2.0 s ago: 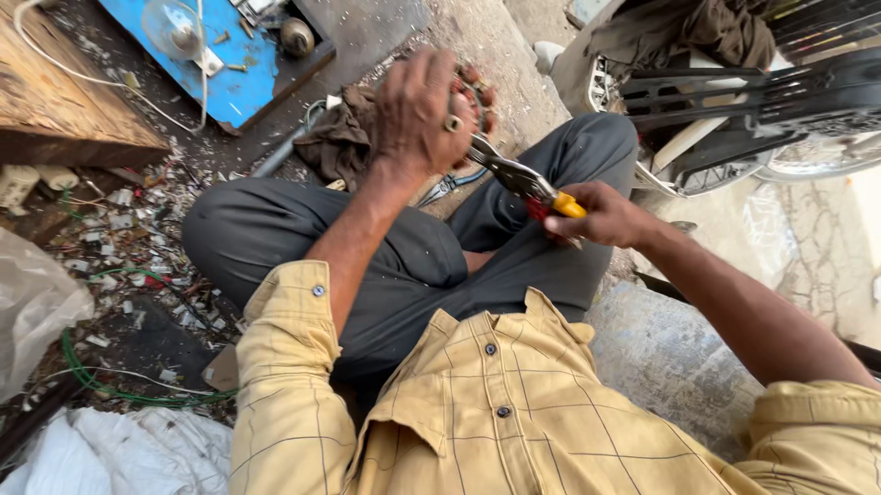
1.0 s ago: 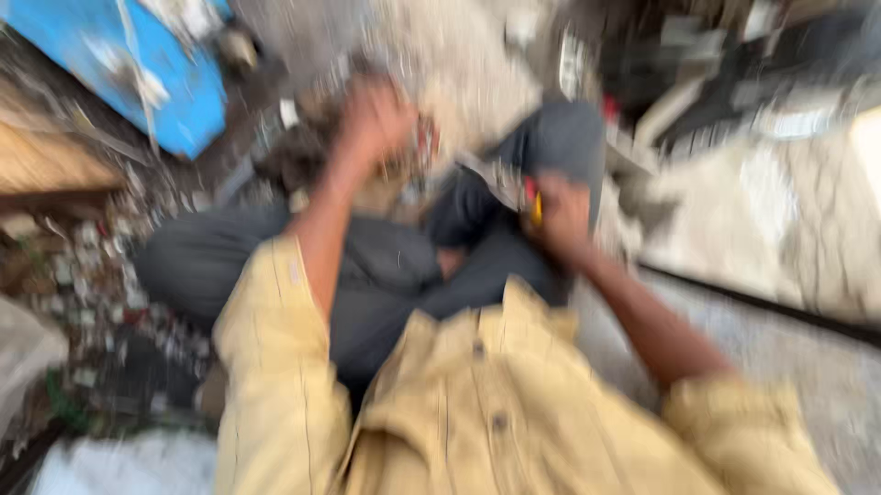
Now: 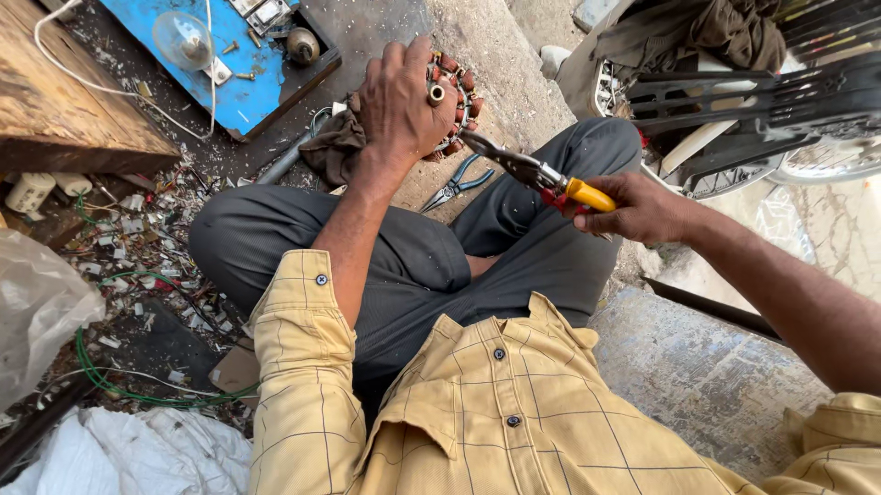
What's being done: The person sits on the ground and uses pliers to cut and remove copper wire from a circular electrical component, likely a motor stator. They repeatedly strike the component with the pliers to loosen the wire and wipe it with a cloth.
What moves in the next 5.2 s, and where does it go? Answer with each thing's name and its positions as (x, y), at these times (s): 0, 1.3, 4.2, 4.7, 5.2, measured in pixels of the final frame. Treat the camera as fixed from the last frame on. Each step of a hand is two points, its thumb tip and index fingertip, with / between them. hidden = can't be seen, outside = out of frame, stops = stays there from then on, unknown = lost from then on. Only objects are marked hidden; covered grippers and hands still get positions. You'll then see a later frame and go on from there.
round motor stator with copper coils: (432, 104) (471, 127) hidden (404, 108) (436, 106)
red and yellow handled snips: (542, 179) (540, 211) (463, 18) (523, 167) (526, 169)
left hand: (441, 81)/(424, 39) (480, 95)/(475, 81) unknown
right hand: (572, 223)/(565, 209) (540, 232)/(555, 212) (417, 52)/(428, 10) (553, 213)/(543, 206) (556, 217)/(549, 205)

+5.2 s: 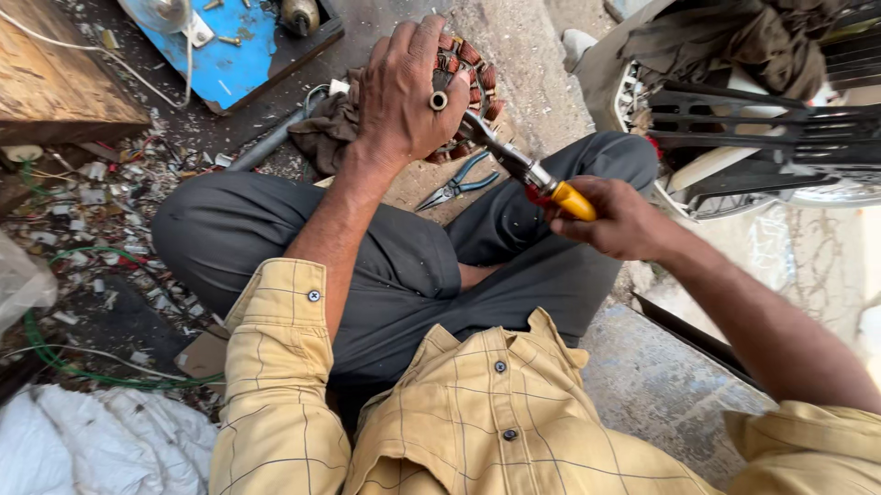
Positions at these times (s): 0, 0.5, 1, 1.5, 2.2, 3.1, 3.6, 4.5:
round motor stator with copper coils: (446, 96) (450, 99) (476, 124) (479, 135) (499, 146) (473, 95) (461, 112) (482, 131)
red and yellow handled snips: (534, 175) (579, 181) (571, 200) (555, 204) (566, 209) (593, 190) (605, 178) (568, 195)
left hand: (452, 71)/(431, 20) (458, 75)/(445, 19) (499, 125)/(498, 73) (513, 125)/(493, 98) (503, 157)/(520, 113) (481, 50)/(472, 59) (472, 71)/(458, 54) (495, 118)/(501, 75)
right hand: (558, 231)/(552, 216) (604, 238)/(588, 213) (597, 251)/(585, 222) (556, 235)/(569, 219) (554, 239)/(570, 234) (569, 202)/(586, 212) (605, 222)/(626, 221) (587, 235)/(586, 217)

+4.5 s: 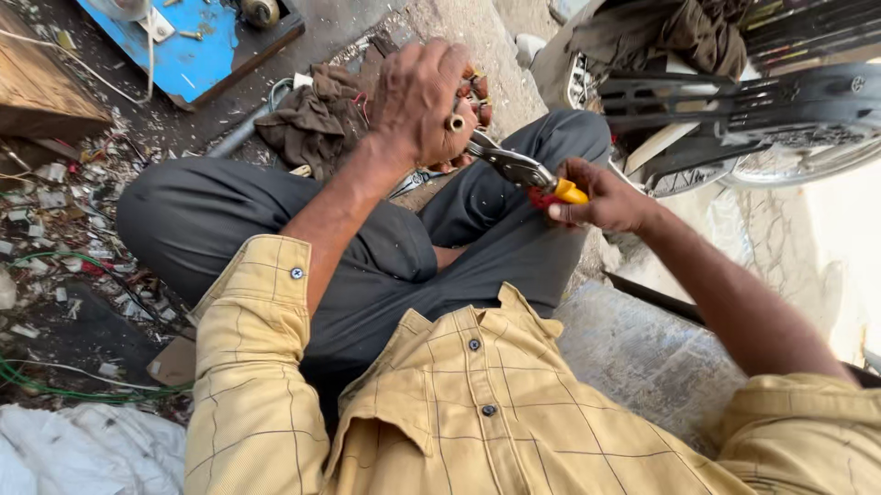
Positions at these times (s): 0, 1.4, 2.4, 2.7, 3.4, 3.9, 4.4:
round motor stator with copper coils: (443, 115) (420, 99) (435, 98) (442, 110) (438, 106) (441, 127) (366, 38)
red and yellow handled snips: (531, 176) (570, 161) (546, 155) (534, 155) (555, 127) (554, 129) (473, 77)
left hand: (455, 102)/(456, 61) (422, 48)/(418, 38) (450, 82)/(450, 30) (461, 90)/(463, 29) (446, 84)/(452, 8) (462, 112)/(482, 35) outside
right hand: (552, 212)/(549, 197) (573, 201)/(594, 198) (579, 200)/(586, 190) (563, 191)/(563, 166) (596, 170)/(594, 144) (617, 141)/(597, 123) (471, 120)/(484, 103)

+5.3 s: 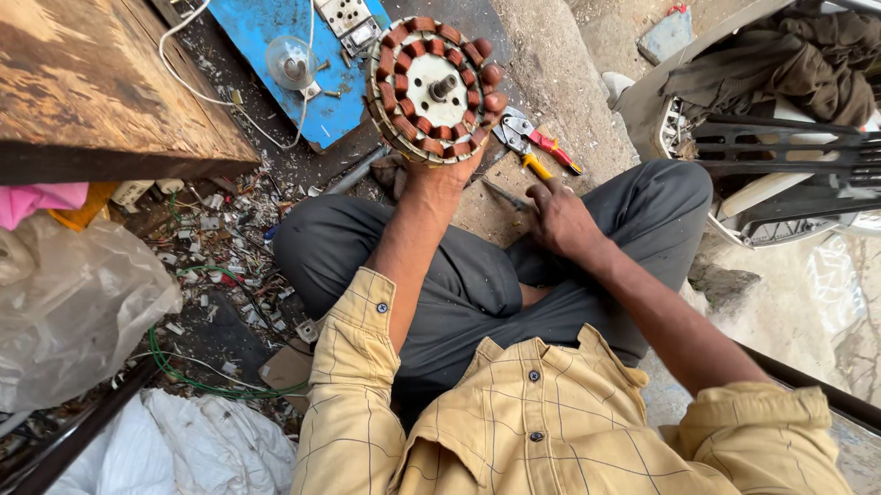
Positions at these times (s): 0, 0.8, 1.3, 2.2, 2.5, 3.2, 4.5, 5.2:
round motor stator with copper coils: (432, 91) (432, 85) (433, 87) (423, 106) (443, 107) (462, 122) (507, 131) (462, 108)
blue handled needle-nose pliers: (523, 205) (486, 218) (524, 223) (531, 193) (489, 191) (535, 198) (552, 194) (562, 207)
left hand: (396, 65)/(444, 36) (393, 60)/(445, 29) (391, 67)/(451, 37) (418, 66)/(447, 67) (431, 91)/(428, 66) (463, 108)/(450, 75) (492, 91)/(499, 97) (437, 78)/(490, 81)
right hand: (516, 215)/(528, 195) (484, 226)/(490, 221) (514, 241)/(495, 234) (443, 226)/(443, 241) (422, 201)/(427, 197) (461, 205)/(463, 210) (552, 205)/(558, 196) (542, 222)/(524, 222)

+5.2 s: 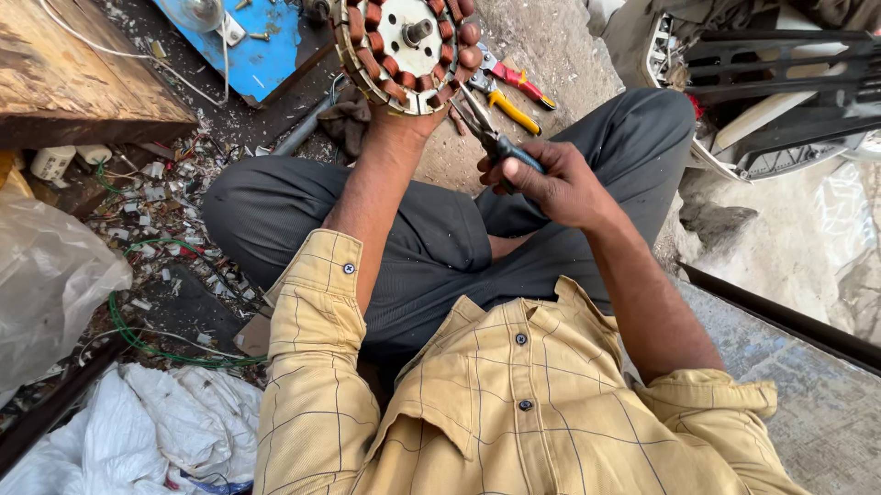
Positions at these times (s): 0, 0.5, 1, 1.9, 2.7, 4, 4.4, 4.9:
round motor stator with copper coils: (406, 41) (438, 62) (432, 55) (412, 39) (402, 37) (462, 80) (427, 49) (432, 36)
blue handled needle-nose pliers: (496, 143) (485, 132) (482, 141) (519, 121) (526, 124) (528, 151) (508, 122) (539, 110)
left hand: (374, 6)/(435, 5) (417, 24)/(473, 8) outside (393, 7)/(453, 5) (375, 4)/outside (466, 46)/(463, 5) outside/(426, 9) (397, 3)/outside
right hand: (507, 167)/(492, 169) (516, 161)/(505, 206) (506, 157)/(511, 151) (529, 156)/(531, 158) (531, 152)/(536, 151) (525, 174)/(529, 170) (527, 126)/(540, 122) (543, 142)/(545, 145)

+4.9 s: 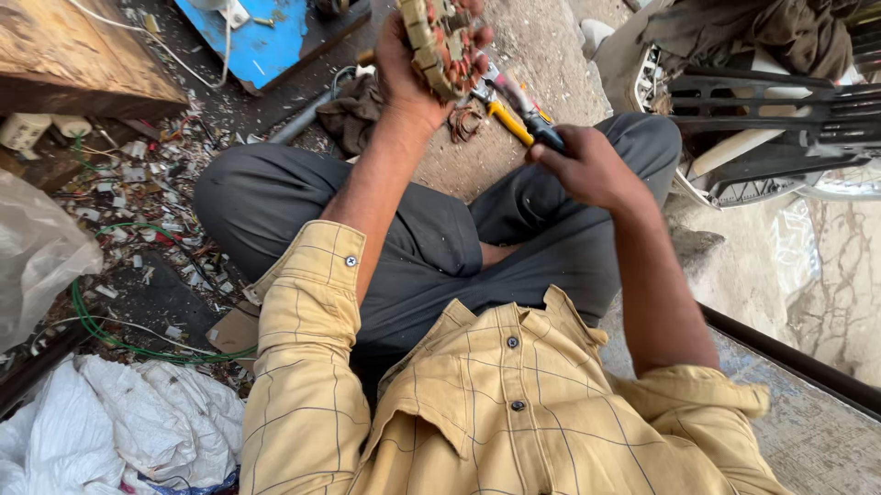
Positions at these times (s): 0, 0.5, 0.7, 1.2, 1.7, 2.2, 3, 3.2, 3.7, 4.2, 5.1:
round motor stator with copper coils: (438, 41) (416, 25) (416, 21) (417, 25) (422, 43) (403, 88) (401, 25) (391, 14) (397, 22) (446, 55) (430, 31)
blue handled needle-nose pliers: (534, 124) (492, 148) (489, 147) (490, 153) (452, 157) (486, 167) (508, 143) (524, 139) (470, 140) (475, 141) (508, 131)
left hand: (406, 5)/outside outside outside (397, 2)/outside (399, 14)/outside (425, 51)/(411, 13) outside outside outside (418, 18)/outside outside
right hand: (536, 156)/(537, 158) (506, 176)/(497, 191) (505, 176)/(496, 194) (506, 169)/(502, 200) (486, 163)/(474, 216) (489, 183)/(499, 181) (519, 149)/(528, 156) (538, 146)/(547, 153) (480, 168)/(472, 184) (485, 174)/(484, 199) (524, 143)/(529, 150)

